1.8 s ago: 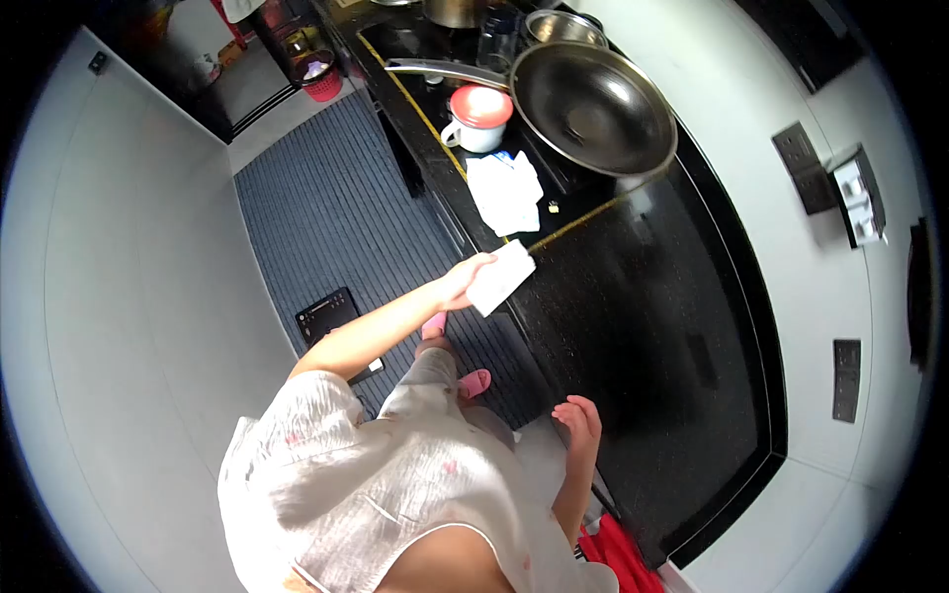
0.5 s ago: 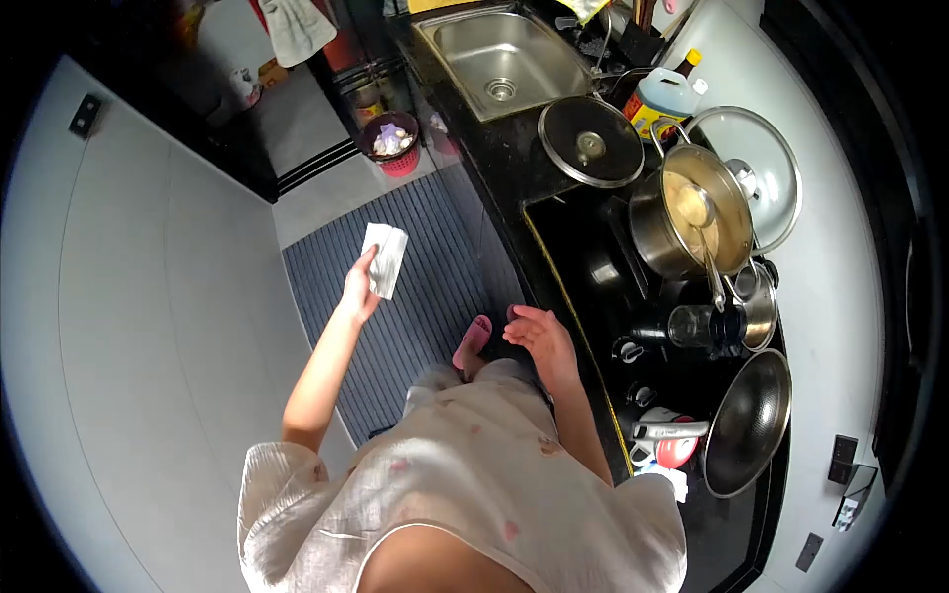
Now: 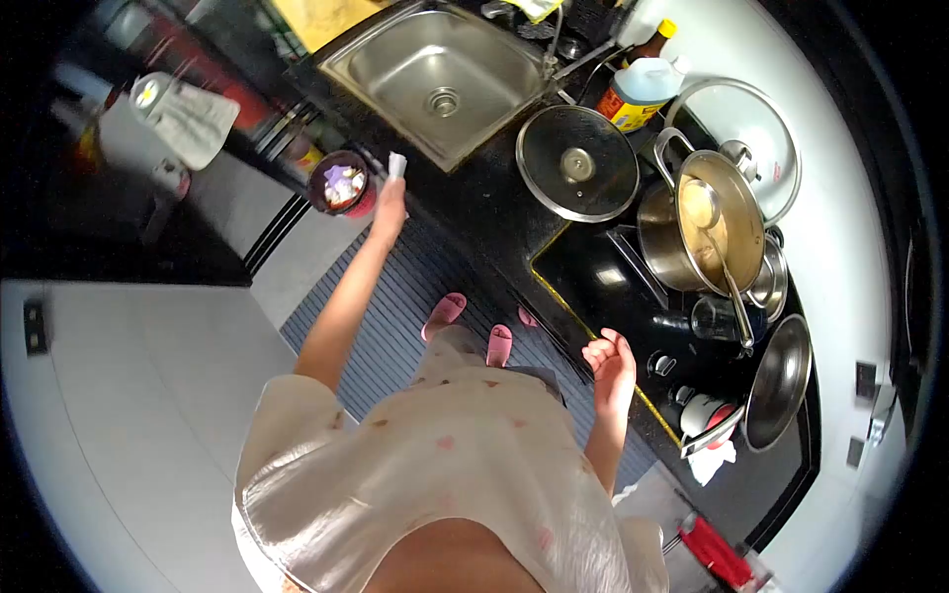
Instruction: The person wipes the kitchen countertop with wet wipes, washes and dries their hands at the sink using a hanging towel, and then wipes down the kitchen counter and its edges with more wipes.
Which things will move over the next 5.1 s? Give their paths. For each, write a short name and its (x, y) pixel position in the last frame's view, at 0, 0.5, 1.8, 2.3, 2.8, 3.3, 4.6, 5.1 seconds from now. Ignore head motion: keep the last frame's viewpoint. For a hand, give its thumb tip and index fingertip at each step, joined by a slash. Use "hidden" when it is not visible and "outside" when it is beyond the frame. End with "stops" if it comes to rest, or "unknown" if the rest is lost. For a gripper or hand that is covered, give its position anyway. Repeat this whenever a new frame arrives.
white wet wipe: (396, 168) (468, 177) (480, 202) (473, 187) (516, 219) (536, 222) (515, 281) (595, 354)
left hand: (400, 179)/(402, 176) (482, 197)/(485, 169) (482, 220)/(492, 197) (481, 205)/(490, 179) (515, 244)/(536, 227) (535, 242)/(559, 230) (503, 304)/(527, 301) (587, 355)/(597, 351)
right hand: (624, 340)/(605, 332) (562, 345)/(549, 335) (584, 380)/(570, 370) (565, 370)/(554, 360) (547, 382)/(537, 370) (532, 399)/(524, 385) (542, 416)/(533, 403) (557, 455)/(550, 441)

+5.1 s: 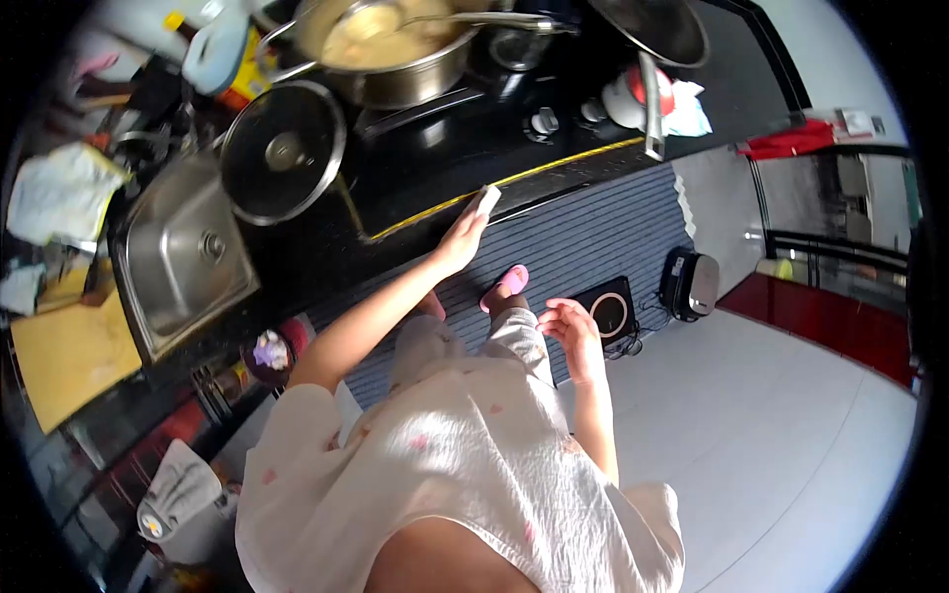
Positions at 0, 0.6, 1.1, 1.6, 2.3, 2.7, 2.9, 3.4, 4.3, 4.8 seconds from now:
white wet wipe: (486, 202) (645, 156) (680, 143) (729, 130) (727, 133) (708, 140) (689, 143) (634, 157) (697, 142) (615, 160)
left hand: (482, 213)/(487, 196) (653, 168)/(649, 148) (691, 158)/(689, 141) (736, 145)/(736, 133) (730, 147)/(735, 140) (708, 153)/(714, 144) (690, 160)/(697, 148) (634, 179)/(647, 164) (703, 159)/(709, 145) (618, 187)/(629, 166)
right hand: (569, 307)/(551, 304) (708, 193)/(696, 191) (697, 118)/(687, 120) (780, 209)/(774, 204) (775, 219)/(768, 215) (765, 222)/(759, 217) (755, 221)/(749, 216) (722, 223)/(714, 218) (738, 255)/(730, 250) (701, 245)/(691, 241)

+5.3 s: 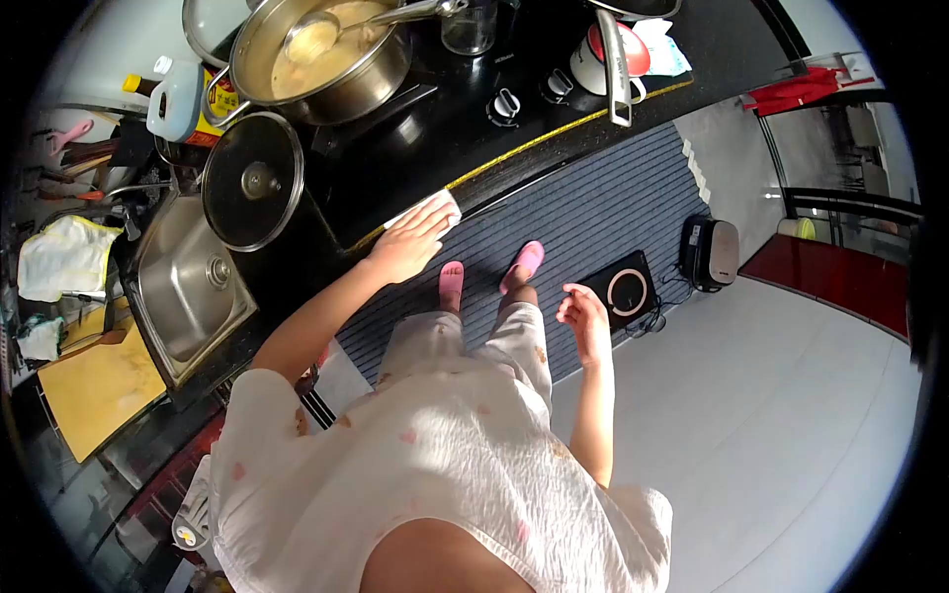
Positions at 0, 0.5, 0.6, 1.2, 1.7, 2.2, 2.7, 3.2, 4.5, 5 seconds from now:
white wet wipe: (432, 212) (319, 284) (326, 282) (581, 141) (460, 201) (277, 315) (229, 343) (230, 332) (168, 397) (176, 390)
left hand: (440, 244)/(453, 212) (332, 311)/(337, 288) (336, 308)/(342, 282) (588, 164)/(598, 143) (471, 231)/(482, 197) (288, 341)/(291, 318) (242, 363)/(238, 341) (246, 342)/(235, 320) (176, 401)/(167, 393) (183, 389)/(173, 379)
right hand: (580, 293)/(567, 288) (574, 297)/(559, 292) (581, 292)/(567, 288) (653, 298)/(639, 294) (618, 311)/(606, 307) (413, 352)/(406, 347) (361, 363)/(356, 358) (346, 338)/(344, 333) (203, 358)/(207, 358) (201, 338)/(207, 341)

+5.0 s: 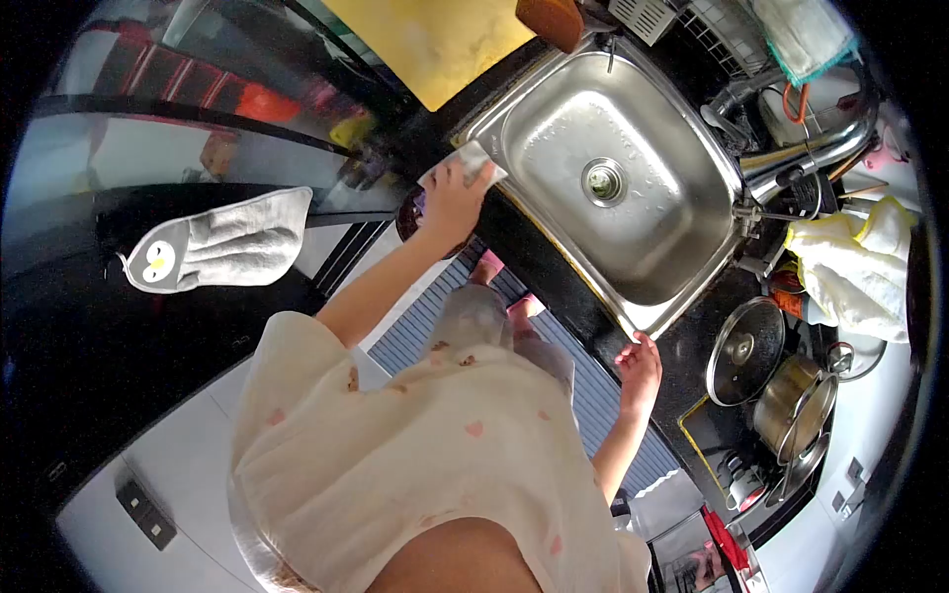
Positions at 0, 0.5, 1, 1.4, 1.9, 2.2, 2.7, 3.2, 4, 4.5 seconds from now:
white wet wipe: (466, 165) (633, 345) (573, 238) (436, 182) (397, 114) (420, 115) (419, 116) (403, 135) (462, 140) (462, 134)
left hand: (476, 187)/(490, 164) (614, 364)/(634, 346) (557, 215)/(582, 219) (439, 179)/(448, 179) (397, 129)/(394, 130) (419, 137)/(421, 121) (407, 132)/(405, 128) (390, 142)/(383, 141) (453, 159)/(450, 144) (453, 148)/(447, 145)
right hand: (649, 341)/(636, 335) (682, 367)/(671, 359) (674, 369)/(664, 359) (647, 331)/(633, 323) (639, 319)/(624, 311) (645, 324)/(631, 315) (649, 324)/(635, 317) (651, 331)/(637, 323) (664, 338)/(650, 331) (659, 343)/(646, 335)

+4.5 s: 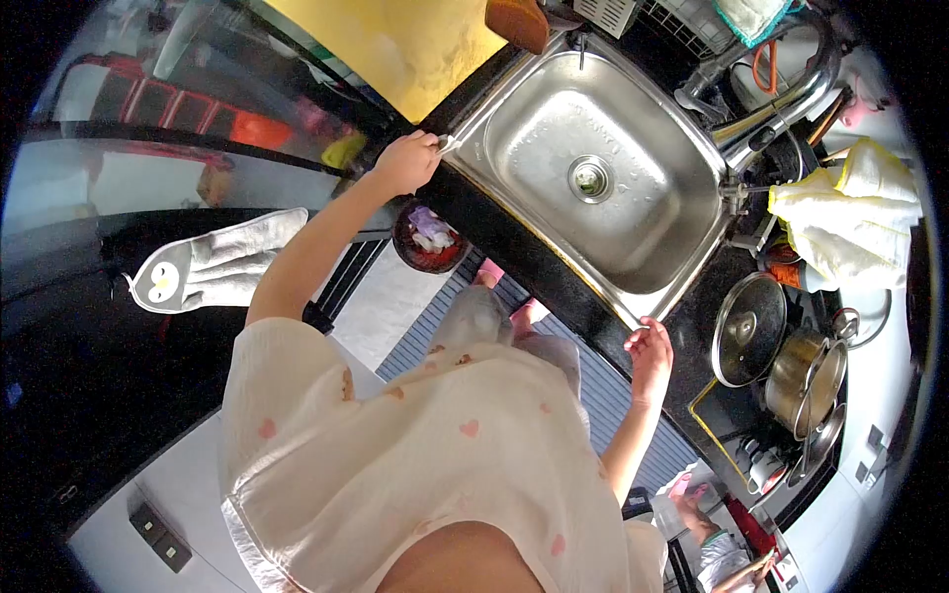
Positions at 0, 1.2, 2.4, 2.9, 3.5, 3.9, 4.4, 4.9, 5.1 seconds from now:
white wet wipe: (445, 144) (524, 218) (671, 334) (653, 339) (598, 310) (596, 323) (585, 326) (601, 339) (595, 348)
left hand: (437, 157)/(432, 155) (525, 236)/(523, 218) (662, 348)/(665, 338) (665, 333)/(661, 332) (593, 298)/(604, 295) (578, 331)/(597, 324) (564, 326)/(585, 328) (580, 346)/(599, 341) (575, 360)/(600, 350)
right hand: (656, 327)/(643, 320) (662, 385)/(653, 374) (663, 471)/(658, 460) (655, 465)/(650, 452) (656, 433)/(650, 421) (652, 432)/(646, 418) (650, 436)/(644, 423) (651, 440)/(646, 427) (657, 442)/(652, 431)

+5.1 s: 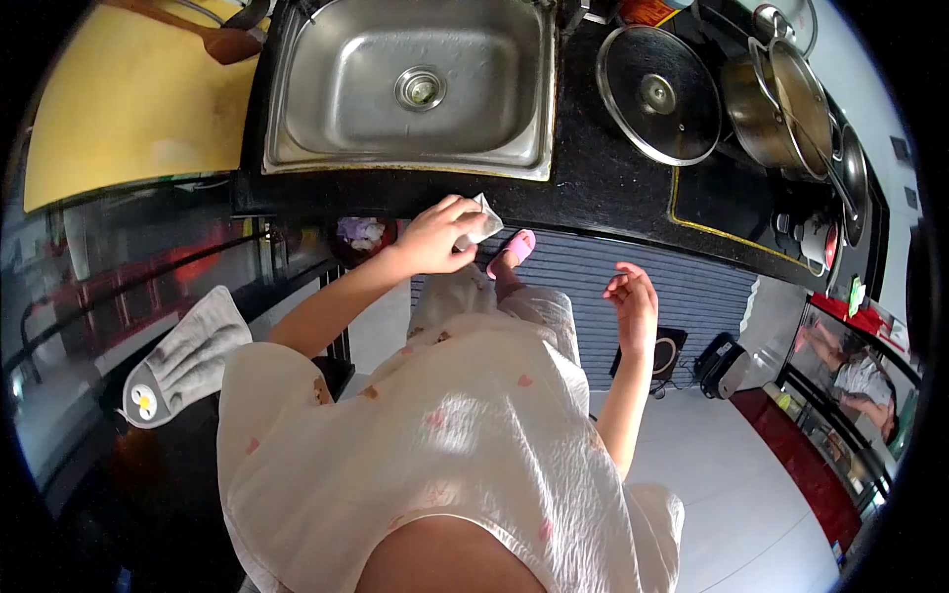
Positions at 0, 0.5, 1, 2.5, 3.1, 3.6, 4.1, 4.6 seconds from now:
white wet wipe: (480, 221) (452, 206) (287, 291) hidden hidden hidden hidden hidden
left hand: (470, 246)/(486, 219) (441, 216)/(443, 204) (287, 295)/(279, 283) (730, 356)/(738, 349) (825, 332)/(830, 327) (849, 308)/(852, 303) (851, 318)/(853, 312) (836, 337)/(836, 332)
right hand: (634, 274)/(619, 266) (650, 281)/(636, 271) (534, 283)/(521, 274) (729, 446)/(725, 442) (828, 393)/(823, 389) (856, 336)/(851, 333) (851, 306)/(847, 304) (869, 306)/(866, 299)

